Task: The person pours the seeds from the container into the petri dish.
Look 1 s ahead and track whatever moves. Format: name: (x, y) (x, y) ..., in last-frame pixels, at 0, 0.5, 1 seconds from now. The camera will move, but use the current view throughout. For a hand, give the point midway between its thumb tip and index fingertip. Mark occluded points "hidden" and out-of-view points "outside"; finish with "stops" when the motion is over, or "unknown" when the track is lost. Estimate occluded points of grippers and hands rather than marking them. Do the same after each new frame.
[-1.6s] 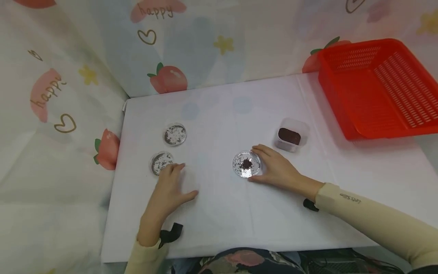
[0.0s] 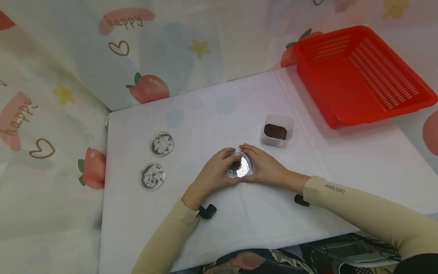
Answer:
clear petri dish with dark seeds: (238, 164) (240, 164) (227, 173)
left hand: (249, 168) (249, 168) (239, 173)

